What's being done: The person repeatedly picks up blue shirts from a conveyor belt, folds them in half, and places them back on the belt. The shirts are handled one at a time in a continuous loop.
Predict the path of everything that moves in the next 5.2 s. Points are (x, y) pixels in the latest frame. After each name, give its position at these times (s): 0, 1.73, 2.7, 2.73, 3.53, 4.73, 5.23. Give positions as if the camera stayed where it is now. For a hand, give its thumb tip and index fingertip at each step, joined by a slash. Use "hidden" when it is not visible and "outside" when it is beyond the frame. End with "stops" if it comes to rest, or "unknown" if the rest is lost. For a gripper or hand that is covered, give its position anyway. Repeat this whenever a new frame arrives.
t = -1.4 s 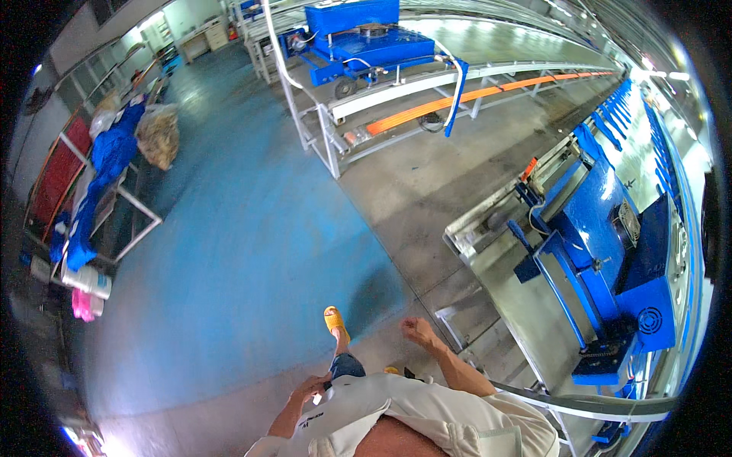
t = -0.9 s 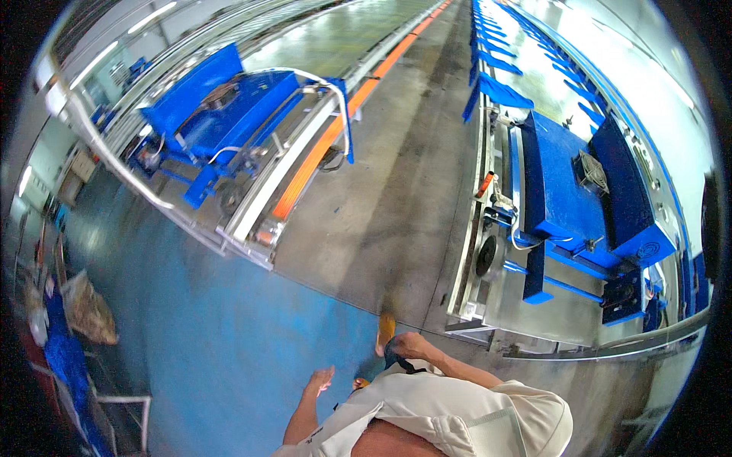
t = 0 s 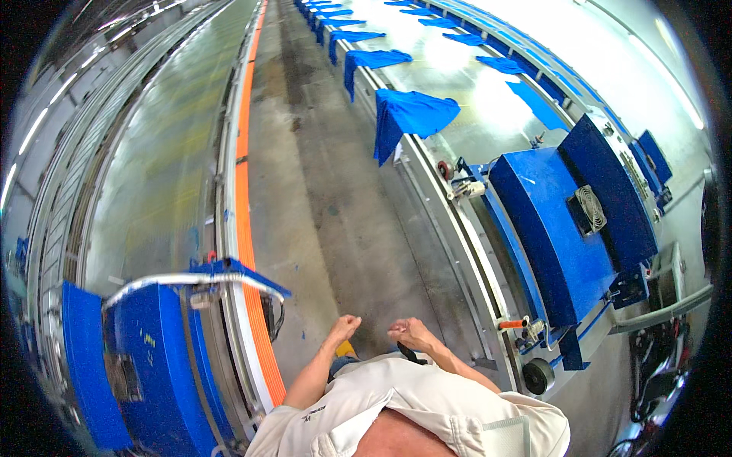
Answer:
blue shirt: (409, 115) (417, 116) (408, 75) (412, 74) (420, 111) (430, 113) (427, 114)
left hand: (360, 319)/(357, 324) (405, 98)/(408, 93) (403, 54)/(402, 56) (407, 52)/(406, 55) (401, 88)/(400, 90) (419, 87)/(418, 90) (412, 88)/(411, 90)
right hand: (392, 334)/(392, 331) (442, 141)/(442, 144) (462, 109)/(459, 109) (467, 109)/(464, 109) (448, 146)/(446, 148) (472, 151)/(470, 154) (464, 153)/(462, 157)

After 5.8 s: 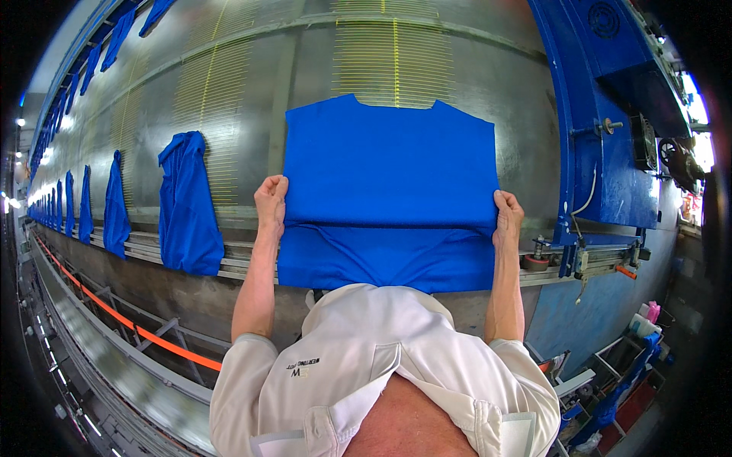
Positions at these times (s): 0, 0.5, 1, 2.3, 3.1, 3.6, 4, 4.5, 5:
blue shirt: (390, 199) (390, 201) (390, 203) (388, 199) (388, 201) (388, 200) (388, 211) (386, 206) (385, 177)
left hand: (286, 178)/(286, 178) (286, 182)/(286, 182) (286, 184)/(287, 184) (360, 169)/(353, 136) (311, 174)/(292, 149) (286, 272)/(282, 275) (291, 287)/(287, 286) (314, 248)/(311, 243) (280, 255)/(276, 244)
right hand: (497, 191)/(495, 193) (497, 194)/(494, 194) (497, 194)/(494, 195) (415, 172)/(426, 144) (465, 168)/(483, 150) (487, 270)/(496, 274) (495, 276)/(494, 279) (465, 251)/(469, 242) (462, 237)/(469, 231)

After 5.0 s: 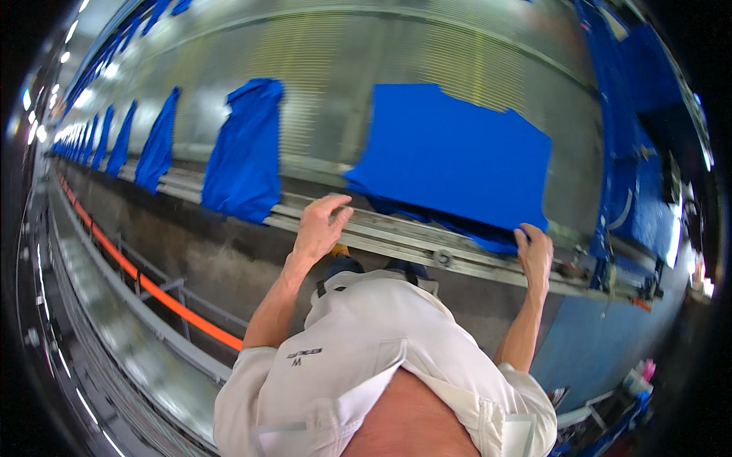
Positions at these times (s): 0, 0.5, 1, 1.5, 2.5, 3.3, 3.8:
blue shirt: (245, 152) (255, 154) (248, 155) (253, 161) (284, 176) stops
left hand: (346, 209)/(344, 198) (218, 164)/(214, 163) (190, 172)/(194, 172) (175, 184)/(182, 181) (198, 172)/(203, 171) stops
right hand: (517, 230)/(522, 227) (284, 175)/(288, 165) (324, 151)/(325, 153) (340, 159)/(340, 163) (373, 198)/(376, 198) (366, 194)/(366, 195) (369, 174)/(381, 182)

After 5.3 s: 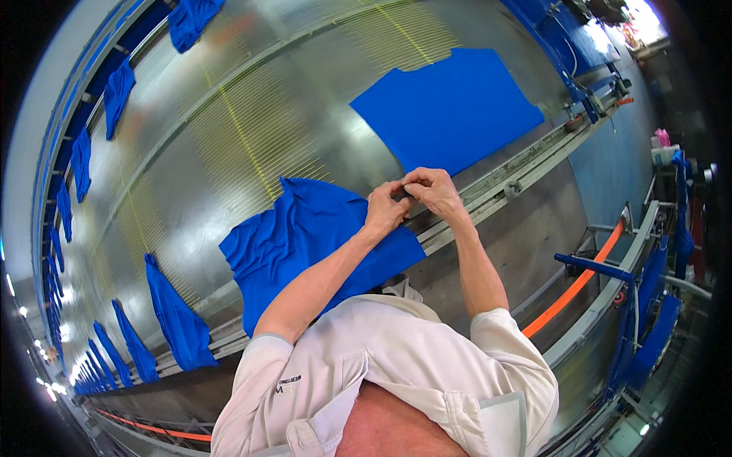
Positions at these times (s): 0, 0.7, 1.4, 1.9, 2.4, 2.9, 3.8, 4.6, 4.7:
blue shirt: (311, 246) (311, 246) (310, 253) (308, 252) (294, 264) (276, 224) (297, 225) (303, 231) (303, 231)
left hand: (409, 198)/(406, 188) (404, 205)/(401, 210) (248, 298)/(243, 306) (246, 290)/(249, 288) (204, 288)/(209, 287) (175, 231)/(178, 229) (216, 251)/(218, 250) (222, 259)/(224, 259) (222, 260)/(224, 259)
right hand: (409, 187)/(406, 185) (420, 198)/(426, 178) (367, 208)/(369, 197) (377, 223)/(378, 223) (389, 175)/(389, 177) (358, 103)/(360, 105) (375, 154)/(378, 155) (382, 163)/(384, 165) (382, 164)/(384, 165)

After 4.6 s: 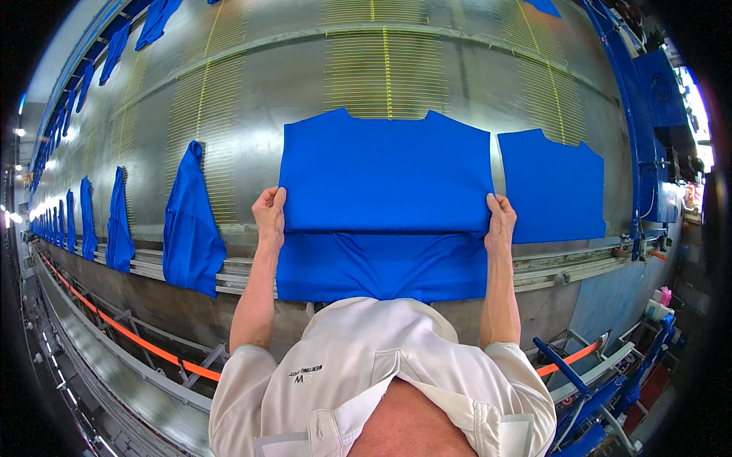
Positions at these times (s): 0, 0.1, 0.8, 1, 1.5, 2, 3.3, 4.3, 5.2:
blue shirt: (385, 208) (386, 208) (386, 204) (386, 204) (386, 204) (385, 204) (385, 223) (385, 193) (387, 182)
left hand: (283, 189)/(284, 189) (283, 189)/(284, 189) (284, 186)/(285, 186) (285, 187)/(285, 186) (287, 189)/(284, 187) (302, 188)/(285, 166) (294, 292)/(291, 293) (294, 239)/(286, 246) (276, 241)/(275, 244)
right hand: (490, 194)/(488, 195) (490, 195)/(488, 195) (490, 191)/(488, 191) (490, 190)/(488, 191) (487, 193)/(489, 194) (461, 181)/(481, 162) (494, 293)/(491, 300) (428, 251)/(439, 248) (475, 239)/(481, 234)

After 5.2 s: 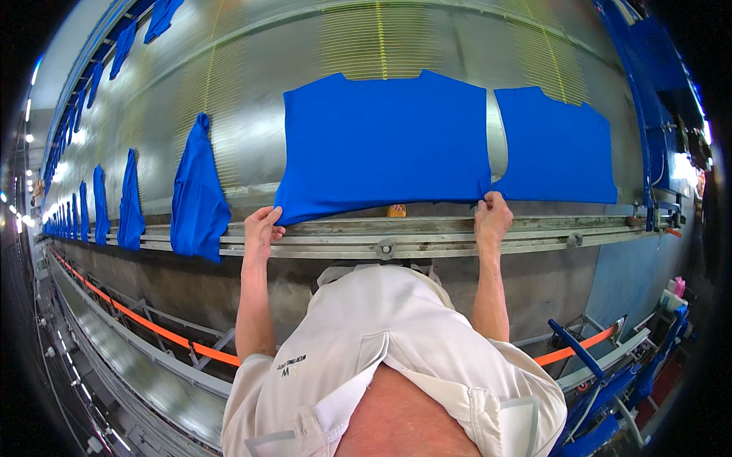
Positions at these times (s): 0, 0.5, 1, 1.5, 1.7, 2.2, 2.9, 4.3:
blue shirt: (387, 144) (386, 141) (347, 144) stops
blue shirt: (199, 192) (199, 192) (199, 192) (213, 192) (212, 195) (202, 203) (207, 200) (180, 172)
left hand: (279, 207)/(279, 211) (277, 208)/(276, 212) (196, 219)/(195, 216) (194, 181)/(188, 176) (191, 179)/(190, 179) (155, 204)/(161, 202) (162, 207)/(164, 210) (133, 156)/(137, 156)
right hand: (481, 203)/(487, 197) (507, 205)/(506, 203) (429, 181)/(434, 176) (233, 186)/(235, 176) (235, 175)/(238, 172) (261, 175)/(262, 180) (288, 175)/(289, 178) (263, 100)/(266, 102)

